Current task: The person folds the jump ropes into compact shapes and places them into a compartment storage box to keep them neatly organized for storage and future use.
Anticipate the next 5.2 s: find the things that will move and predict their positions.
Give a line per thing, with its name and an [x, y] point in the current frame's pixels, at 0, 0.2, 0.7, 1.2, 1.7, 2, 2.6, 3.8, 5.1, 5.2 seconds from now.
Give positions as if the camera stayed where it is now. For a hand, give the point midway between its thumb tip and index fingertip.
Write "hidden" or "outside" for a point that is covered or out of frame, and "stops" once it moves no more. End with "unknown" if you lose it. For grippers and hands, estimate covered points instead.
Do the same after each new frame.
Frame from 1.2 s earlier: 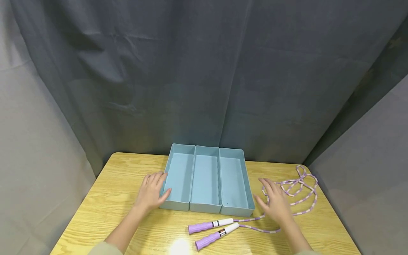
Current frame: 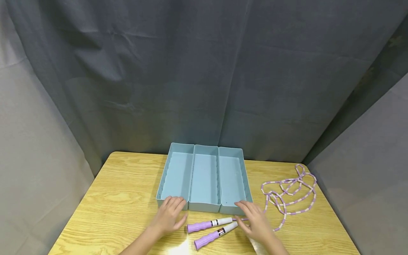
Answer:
purple and white jump rope: [211, 225] [211, 225] [211, 225] [210, 224] [211, 223] [211, 223] [211, 223] [210, 223] [213, 215] [213, 215]
left hand: [193, 205] [196, 210] [202, 220] [203, 224] [204, 224] [204, 224] [205, 224] [205, 224] [210, 221] [211, 222]
right hand: [240, 207] [238, 211] [234, 218] [232, 225] [230, 226] [229, 227] [229, 227] [231, 225] [236, 213] [236, 213]

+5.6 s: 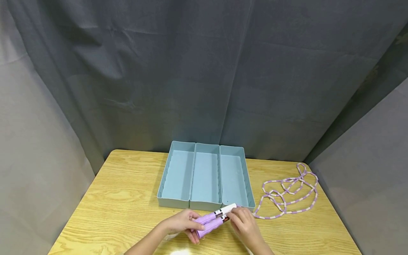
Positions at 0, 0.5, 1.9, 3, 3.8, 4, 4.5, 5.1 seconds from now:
purple and white jump rope: [214, 215] [214, 215] [214, 216] [213, 213] [213, 211] [213, 210] [213, 207] [210, 199]
left hand: [212, 225] [213, 227] [211, 228] [214, 221] [213, 226] [212, 226] [211, 224] [209, 215]
right hand: [234, 213] [233, 214] [235, 201] [234, 198] [232, 195] [231, 192] [238, 185] [237, 193]

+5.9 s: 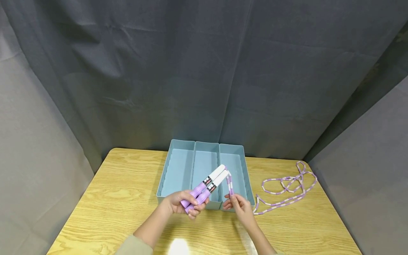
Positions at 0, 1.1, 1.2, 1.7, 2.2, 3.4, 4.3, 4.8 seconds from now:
purple and white jump rope: [205, 186] [196, 175] [196, 175] [192, 173] [191, 173] [199, 182] [202, 193] [202, 200]
left hand: [207, 201] [201, 190] [200, 189] [197, 187] [197, 186] [202, 194] [208, 205] [208, 210]
right hand: [234, 195] [233, 199] [234, 200] [235, 199] [233, 200] [220, 204] [213, 200] [214, 195]

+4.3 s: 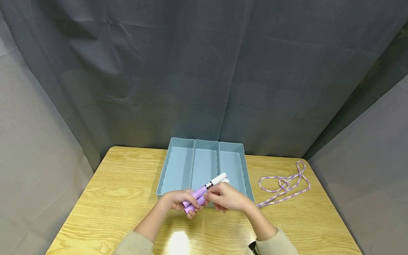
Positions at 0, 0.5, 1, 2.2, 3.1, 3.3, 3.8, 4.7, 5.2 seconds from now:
purple and white jump rope: [202, 192] [201, 199] [203, 203] [206, 206] stops
left hand: [207, 204] [208, 209] [207, 213] [211, 207] [211, 206] [212, 206] [212, 206] [209, 211] [209, 211]
right hand: [213, 199] [213, 194] [214, 194] [206, 193] [207, 193] [207, 192] [207, 191] [218, 189] [220, 187]

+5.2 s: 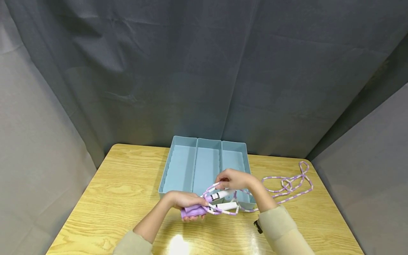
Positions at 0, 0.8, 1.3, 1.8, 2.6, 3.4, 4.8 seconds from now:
purple and white jump rope: [209, 205] [210, 204] [209, 198] [206, 193] [202, 186] [198, 181] [203, 192]
left hand: [211, 210] [212, 209] [211, 203] [210, 199] [207, 191] [202, 185] [206, 196]

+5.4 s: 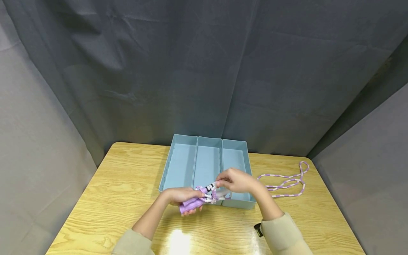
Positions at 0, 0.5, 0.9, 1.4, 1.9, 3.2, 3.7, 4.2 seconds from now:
purple and white jump rope: [206, 197] [208, 203] [208, 206] [209, 207] [210, 207] [210, 191] stops
left hand: [208, 201] [209, 208] [209, 211] [210, 211] [212, 211] [210, 196] stops

